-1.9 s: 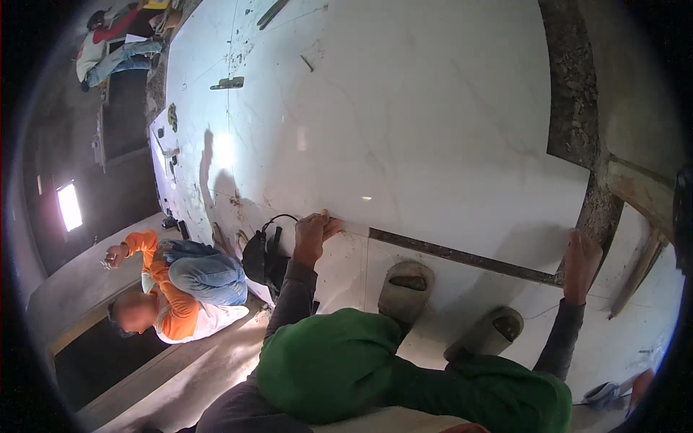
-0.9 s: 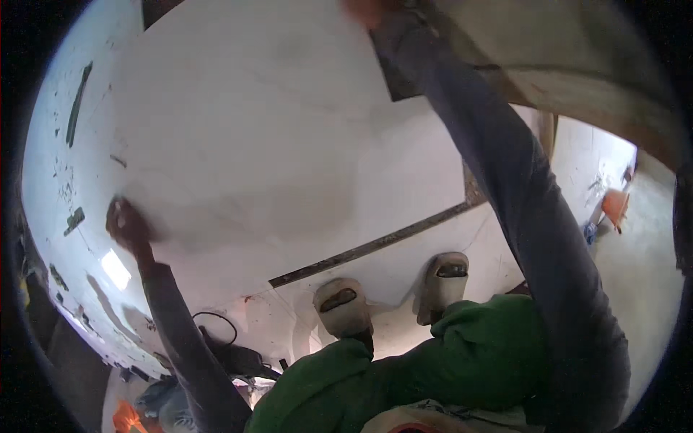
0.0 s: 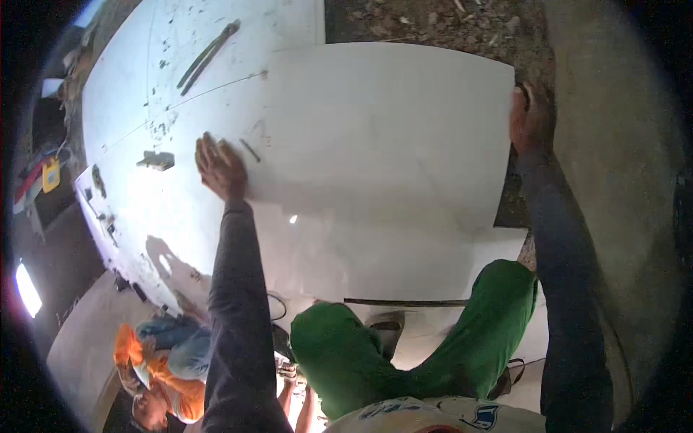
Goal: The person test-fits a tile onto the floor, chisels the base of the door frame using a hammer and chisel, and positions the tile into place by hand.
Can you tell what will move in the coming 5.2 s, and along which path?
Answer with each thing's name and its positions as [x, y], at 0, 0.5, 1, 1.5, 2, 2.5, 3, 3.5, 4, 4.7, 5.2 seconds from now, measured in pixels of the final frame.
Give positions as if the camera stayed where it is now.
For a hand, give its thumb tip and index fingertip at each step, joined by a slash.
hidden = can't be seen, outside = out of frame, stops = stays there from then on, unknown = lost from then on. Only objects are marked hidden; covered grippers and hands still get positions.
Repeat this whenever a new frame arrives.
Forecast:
hatchet-style hammer with wooden handle: hidden hidden hidden hidden hidden hidden hidden hidden [174, 316] [147, 164] [214, 143]
left hand: [224, 143]/[206, 134] [185, 162]/[170, 153] [218, 126]/[194, 138] [224, 112]/[200, 128] [234, 125]/[208, 142] [230, 30]/[232, 31] unknown
right hand: [516, 88]/[525, 79] [494, 78]/[510, 67] [517, 92]/[531, 81] [525, 92]/[534, 83] outside outside outside outside [195, 119]/[220, 86] unknown

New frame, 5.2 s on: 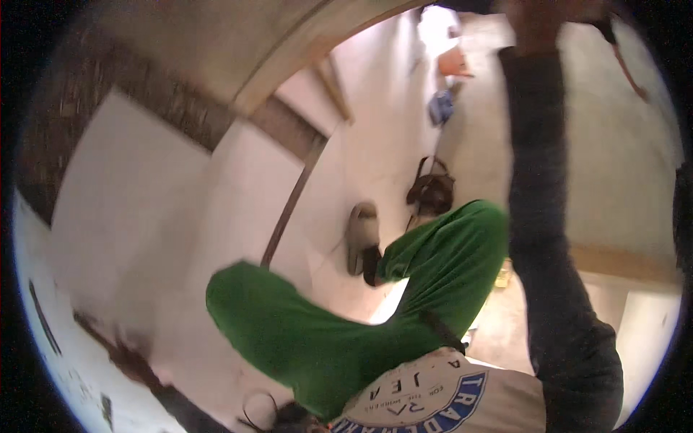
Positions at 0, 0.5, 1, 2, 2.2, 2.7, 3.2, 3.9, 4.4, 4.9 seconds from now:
hatchet-style hammer with wooden handle: [106, 343] [112, 190] [293, 195] [335, 216] [311, 183] [302, 129] [303, 129] [301, 117] stops
left hand: [122, 338]/[114, 340] [120, 232]/[107, 207] [275, 199]/[261, 205] [337, 220]/[317, 215] [248, 252]/[216, 227] [236, 304]/[230, 303] [297, 271]/[284, 268] [248, 255]/[235, 251] [237, 262]/[225, 261] [240, 265]/[229, 262]

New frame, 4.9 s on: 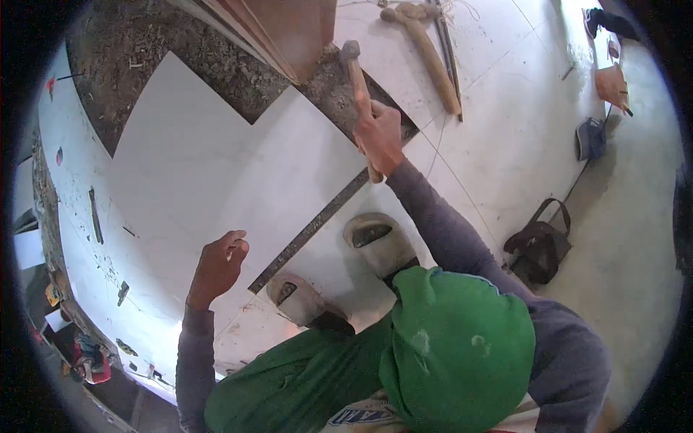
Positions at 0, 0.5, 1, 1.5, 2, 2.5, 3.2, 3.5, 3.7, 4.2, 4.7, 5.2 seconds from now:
hatchet-style hammer with wooden handle: [361, 95] [379, 109] [420, 188] [433, 181] [374, 101] [371, 96] [398, 102] [417, 103] [433, 121] [435, 147] [404, 128] [349, 102]
left hand: [248, 245]/[245, 235] [261, 239]/[259, 228] [356, 85]/[345, 62] [363, 98]/[354, 82] [313, 138]/[311, 131] [239, 239]/[238, 228] [231, 229]/[231, 220] [210, 243]/[210, 233] [209, 247]/[209, 236] [224, 230]/[223, 220] [235, 240]/[234, 230] [232, 255]/[230, 248]
right hand: [361, 101]/[361, 130] [380, 122]/[384, 149] [420, 204]/[422, 212] [433, 196]/[433, 202] [386, 124]/[398, 122] [385, 118]/[398, 115] [410, 120]/[419, 120] [426, 118]/[443, 129] [437, 134]/[454, 146] [435, 157]/[445, 174] [409, 142]/[422, 147] [371, 112]/[380, 95]

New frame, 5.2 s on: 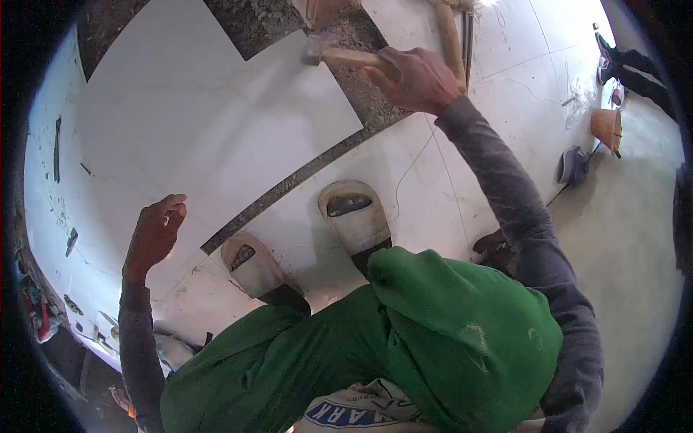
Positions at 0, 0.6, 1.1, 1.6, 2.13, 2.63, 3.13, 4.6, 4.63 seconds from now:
hatchet-style hammer with wooden handle: [349, 58] [349, 58] [351, 64] [380, 48] [383, 48] [384, 46] [370, 57] [362, 50] [357, 49]
left hand: [183, 207]/[182, 199] [179, 211]/[178, 201] [177, 211]/[177, 201] [182, 206]/[182, 195] [184, 206]/[182, 197] [184, 207]/[185, 198] [183, 205]/[181, 195] [189, 193]/[188, 184] [188, 193]/[187, 184]
right hand: [371, 73]/[383, 60] [372, 68]/[385, 52] [370, 81]/[389, 77] [382, 61]/[378, 83] [388, 50]/[380, 86] [387, 52]/[381, 81] [372, 71]/[378, 88] [365, 49]/[344, 82] [364, 45]/[343, 79]

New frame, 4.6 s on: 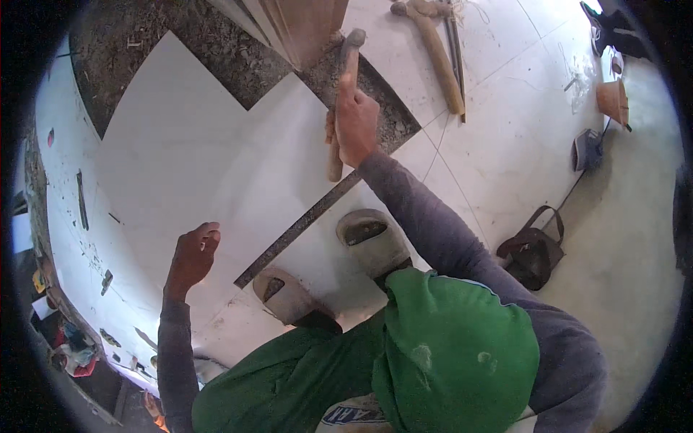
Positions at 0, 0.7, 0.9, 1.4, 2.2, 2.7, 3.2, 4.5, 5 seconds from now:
hatchet-style hammer with wooden handle: [348, 84] [356, 98] [363, 97] [364, 96] [364, 89] [390, 100] [360, 136] [335, 71] [338, 59]
left hand: [217, 235]/[216, 226] [344, 77]/[340, 84] [353, 68]/[354, 75] [353, 71]/[364, 84] [357, 59]/[360, 72] [377, 78]/[367, 87] [377, 129]/[365, 144] [326, 17]/[342, 42] outside/[363, 23]
right hand: [352, 81]/[341, 115] [358, 114]/[375, 119] [364, 116]/[381, 119] [367, 109]/[383, 115] [367, 102]/[377, 112] [392, 105]/[380, 141] [393, 97]/[383, 111] [354, 71]/[339, 69] [356, 62]/[336, 59]

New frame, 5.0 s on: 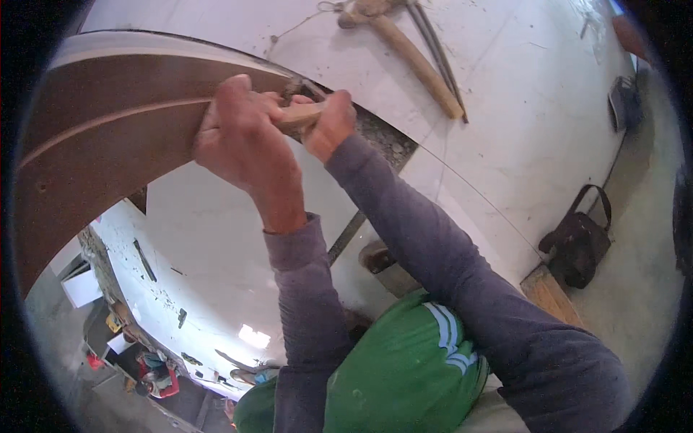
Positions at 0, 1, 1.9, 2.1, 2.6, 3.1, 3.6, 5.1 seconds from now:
hatchet-style hammer with wooden handle: [297, 115] [308, 115] [310, 112] [336, 88] [317, 106] [301, 121] [310, 101] [306, 181]
left hand: [243, 79]/[269, 108] [271, 70]/[283, 99] [273, 46]/[286, 77] [301, 15]/[319, 44] [276, 48]/[286, 73] [257, 71]/[269, 98] [263, 45]/[279, 67] [264, 222]/[273, 212]
right hand: [332, 92]/[313, 94] [329, 98]/[305, 91] [310, 97]/[298, 101] [321, 87]/[328, 89] [329, 98]/[315, 105] [327, 108]/[303, 112] [297, 104]/[309, 108] [343, 116]/[323, 129]

